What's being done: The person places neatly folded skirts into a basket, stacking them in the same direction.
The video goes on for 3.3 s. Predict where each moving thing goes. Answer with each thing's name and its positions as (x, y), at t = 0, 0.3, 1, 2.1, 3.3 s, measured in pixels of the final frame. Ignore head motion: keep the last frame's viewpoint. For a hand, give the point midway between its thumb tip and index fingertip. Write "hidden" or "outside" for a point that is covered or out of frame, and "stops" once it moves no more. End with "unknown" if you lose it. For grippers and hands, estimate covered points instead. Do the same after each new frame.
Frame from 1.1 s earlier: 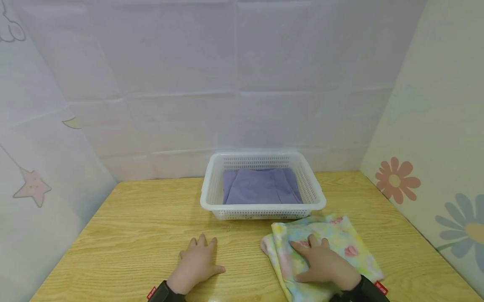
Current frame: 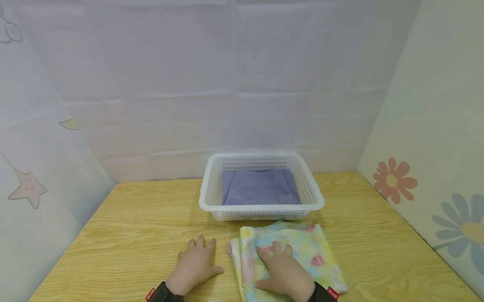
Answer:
folded pastel floral skirt: (286, 263) (277, 262) (274, 261) (274, 261) hidden
right hand: (260, 269) (250, 266) (255, 243) (321, 246) unknown

